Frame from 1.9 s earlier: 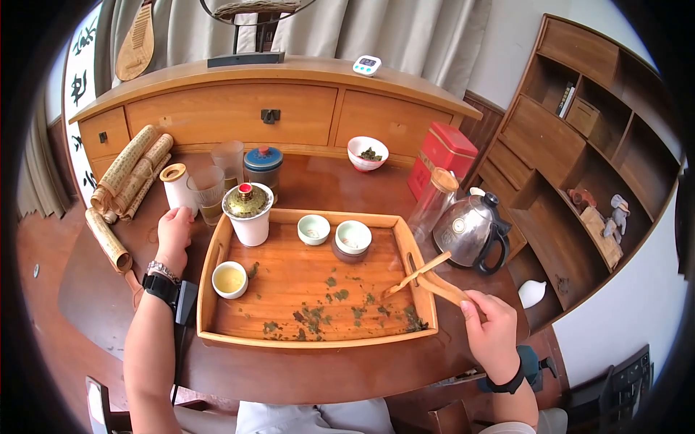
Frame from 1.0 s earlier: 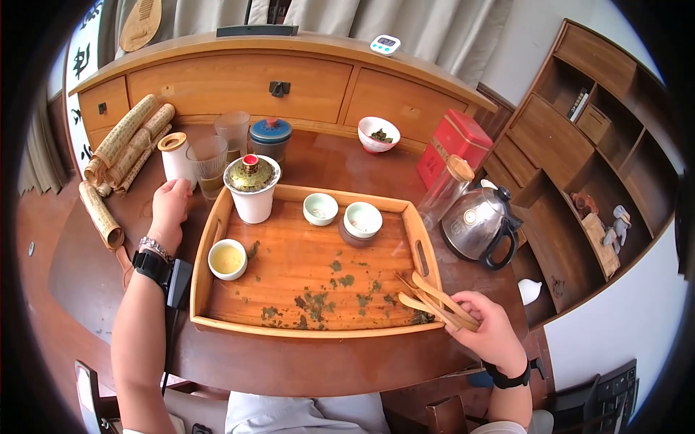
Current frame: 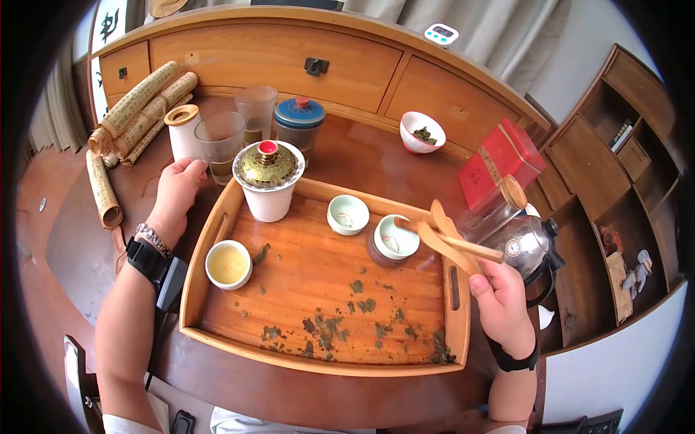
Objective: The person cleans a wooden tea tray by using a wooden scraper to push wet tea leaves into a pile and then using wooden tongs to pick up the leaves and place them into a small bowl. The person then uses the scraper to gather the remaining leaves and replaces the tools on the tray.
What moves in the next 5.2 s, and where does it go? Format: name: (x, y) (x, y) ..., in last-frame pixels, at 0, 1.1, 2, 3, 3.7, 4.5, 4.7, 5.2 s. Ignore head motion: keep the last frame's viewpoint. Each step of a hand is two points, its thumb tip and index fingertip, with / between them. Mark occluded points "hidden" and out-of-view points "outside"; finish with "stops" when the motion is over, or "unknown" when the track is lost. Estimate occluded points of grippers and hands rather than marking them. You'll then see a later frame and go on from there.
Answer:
wooden tongs: (451, 243) (455, 255) (462, 256) (462, 251) (468, 251) (462, 261) stops
wooden-handled tea brush: (451, 242) (448, 245) (457, 291) (452, 276) (464, 256) (462, 264) stops
right hand: (473, 278)/(468, 256) (461, 275)/(468, 263) (478, 274)/(483, 273) (474, 275)/(484, 280) (478, 272)/(486, 273) (477, 278)/(489, 289) stops

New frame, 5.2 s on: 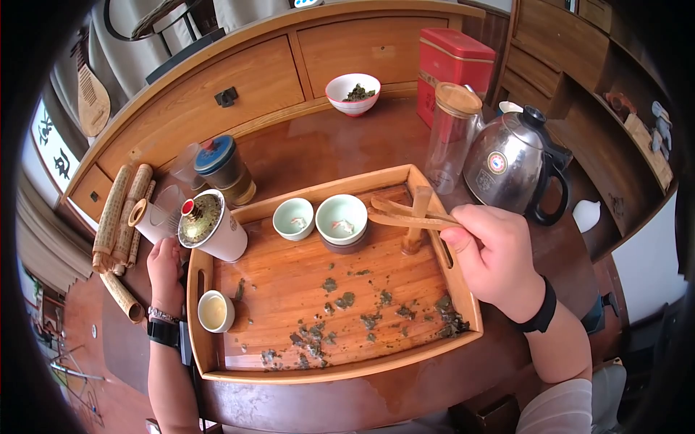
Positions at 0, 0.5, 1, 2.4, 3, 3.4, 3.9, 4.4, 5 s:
wooden tongs: (414, 217) (416, 213) (406, 224) (405, 226) (415, 214) (407, 224) (409, 224) (406, 235) (401, 269)
wooden-handled tea brush: (417, 220) (418, 217) (407, 214) (407, 215) (422, 202) (409, 212) (410, 212) (411, 218) (396, 250)
right hand: (445, 230)/(466, 238) (446, 228)/(469, 237) (437, 237)/(457, 241) (437, 239)/(456, 244) (445, 233)/(457, 226) (441, 238)/(455, 238) (443, 240)/(460, 246) (443, 249)/(461, 254) (427, 273)/(437, 261)

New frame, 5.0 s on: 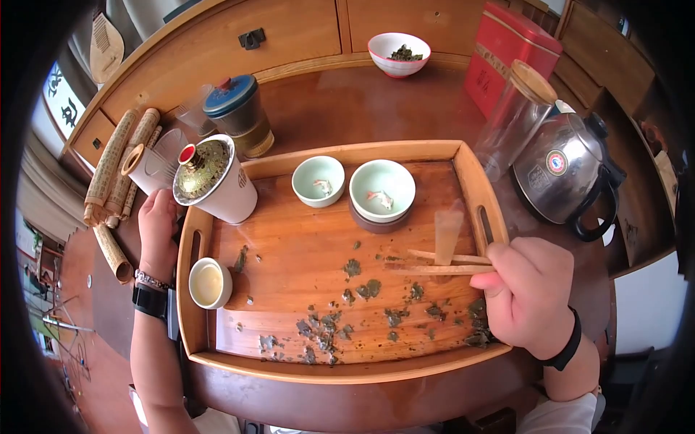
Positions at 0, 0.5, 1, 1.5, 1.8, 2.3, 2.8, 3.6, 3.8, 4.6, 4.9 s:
wooden tongs: (447, 265) (437, 277) (442, 279) (443, 278) (442, 285) (482, 263) (500, 259) (466, 287) (483, 248) (447, 290) (444, 285)
wooden-handled tea brush: (445, 241) (415, 255) (410, 265) (414, 266) (432, 275) (495, 251) (517, 251) (468, 283) (483, 245) (447, 285) (447, 278)
right hand: (475, 274)/(492, 263) (468, 283)/(487, 265) (469, 285)/(497, 275) (480, 283)/(495, 262) (469, 296)/(489, 271) (506, 271)/(524, 257) (530, 268)/(555, 280) (493, 290)/(520, 293) (506, 261)/(528, 273) (473, 297)/(493, 299) (471, 296)/(481, 289)

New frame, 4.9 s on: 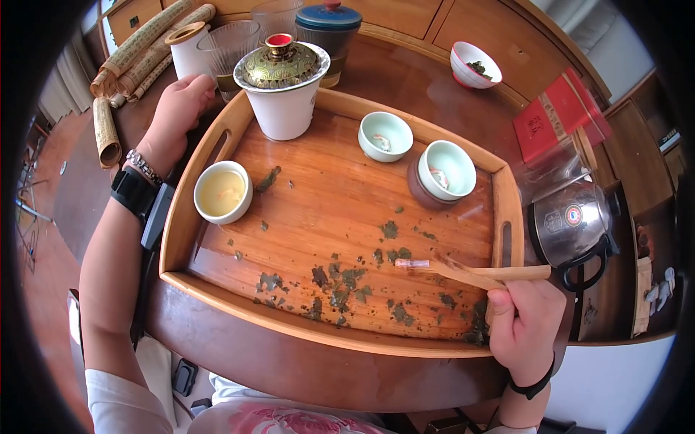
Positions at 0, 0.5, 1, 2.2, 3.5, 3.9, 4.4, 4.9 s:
wooden tongs: (470, 277) (491, 269) (502, 279) (513, 233) hidden (510, 251) (511, 247) (522, 235)
wooden-handled tea brush: (475, 271) (497, 266) (511, 277) (514, 227) hidden (472, 205) (394, 220) (433, 286)
right hand: (492, 293)/(500, 290) (513, 286)/(522, 289) (524, 294)/(537, 300) (533, 259)/(539, 271) (525, 281)/(529, 280) (524, 276)/(539, 282) (525, 268)/(535, 277) (533, 261)/(539, 268)

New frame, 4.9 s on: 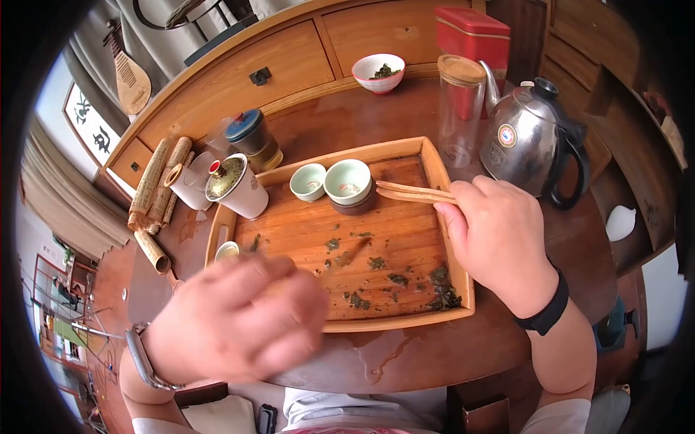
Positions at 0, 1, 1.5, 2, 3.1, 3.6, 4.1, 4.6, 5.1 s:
wooden tongs: (417, 193) (417, 196) (418, 196) (419, 193) (277, 133) (160, 160) (163, 178) (164, 168) (164, 168)
wooden-handled tea brush: (331, 267) (210, 261) (216, 276) stops
flat wooden scraper: (174, 282) (174, 282) (174, 282) (180, 297) (161, 221) (174, 230) (193, 229) (212, 228) (230, 227)
left hand: (290, 316)/(312, 302) (192, 314)/(195, 293) (155, 274)/(156, 266) (174, 272)/(163, 269) (145, 220)/(130, 205) (162, 239)/(143, 223) (168, 254)/(142, 229) (175, 249)/(147, 231) (155, 225)/(147, 223)
right hand: (447, 208)/(463, 210) (434, 209)/(443, 204) (433, 209)/(443, 202) (436, 207)/(444, 200) (304, 128)/(282, 114) (151, 142)/(158, 144) (149, 169)/(152, 166) (142, 252)/(160, 236) (225, 228)/(222, 224)

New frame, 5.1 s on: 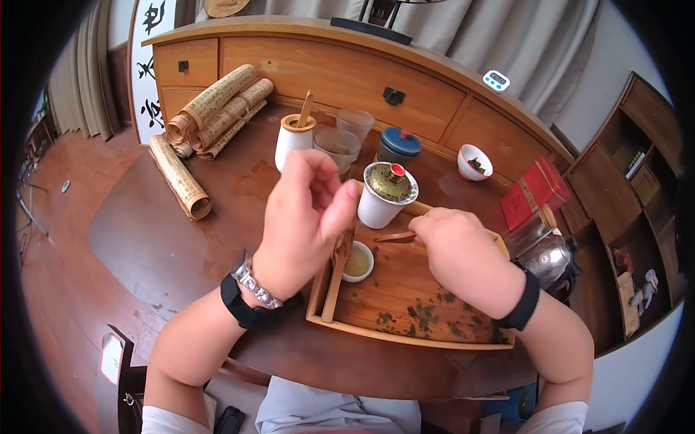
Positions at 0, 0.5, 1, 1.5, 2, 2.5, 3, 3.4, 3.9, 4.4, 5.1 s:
flat wooden scraper: (399, 237) (404, 269) (467, 311) (370, 293) (363, 299) (408, 313) (455, 322) (484, 325) (498, 323) (454, 280) (451, 279)
left hand: (353, 188)/(331, 173) (328, 167)/(317, 171) (323, 168)/(317, 179) (323, 169)/(311, 183) (323, 169)/(314, 183) (323, 168)/(313, 182) (323, 169)/(316, 183) (322, 170)/(313, 183) (320, 168)/(312, 182) stops
right hand: (429, 243)/(426, 238) (434, 278)/(430, 273) (492, 323)/(486, 308) (414, 309)/(399, 289) (382, 306)/(393, 298) (425, 316)/(437, 315) (469, 324)/(485, 323) (496, 327)/(508, 326) (508, 325)/(519, 324) (465, 266)/(474, 270) (470, 273)/(480, 280)

